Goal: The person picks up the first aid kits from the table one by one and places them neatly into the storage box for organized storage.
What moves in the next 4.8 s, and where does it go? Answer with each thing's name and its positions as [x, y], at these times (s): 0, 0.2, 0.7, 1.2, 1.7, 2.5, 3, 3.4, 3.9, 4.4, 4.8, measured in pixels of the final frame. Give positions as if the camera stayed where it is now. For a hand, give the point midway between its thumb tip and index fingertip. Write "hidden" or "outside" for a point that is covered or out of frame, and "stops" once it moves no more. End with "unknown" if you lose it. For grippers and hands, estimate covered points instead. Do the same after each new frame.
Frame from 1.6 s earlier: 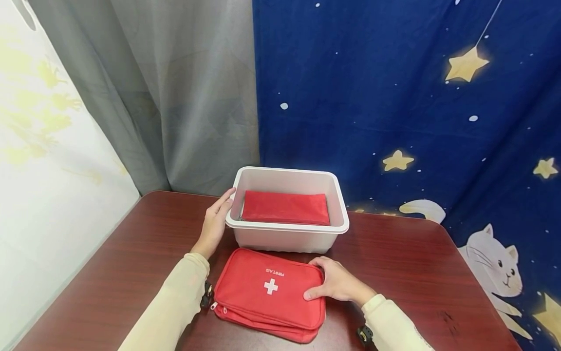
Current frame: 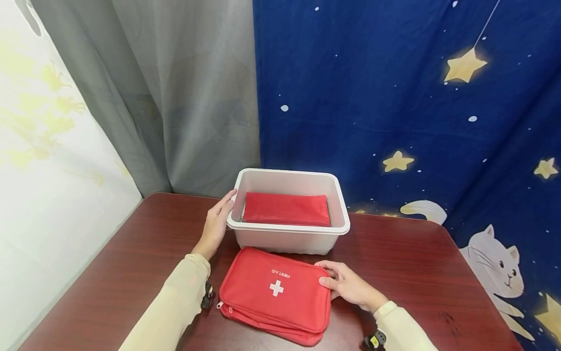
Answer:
red first aid kit pouch with white cross: [276, 294] [279, 296] [292, 299] [299, 296] [300, 298] [302, 265] [301, 238] [302, 222] [298, 206] [297, 194] [294, 195]
right hand: [309, 276] [311, 275] [321, 268] [327, 262] [331, 259] [337, 227] [340, 209] [343, 197] [340, 185] [339, 181] [335, 179]

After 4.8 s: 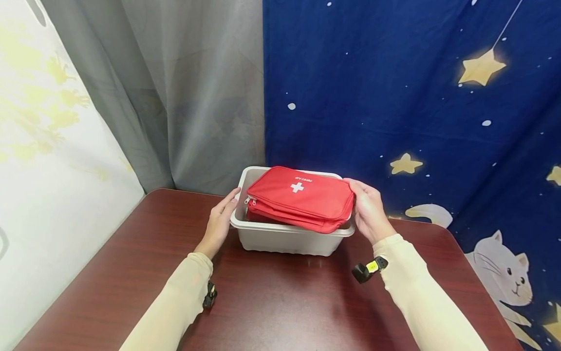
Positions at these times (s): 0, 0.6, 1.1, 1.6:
red first aid kit pouch with white cross: [299, 196] [296, 199] [297, 201] [294, 208]
right hand: [341, 181] [338, 178] [335, 185] [331, 187]

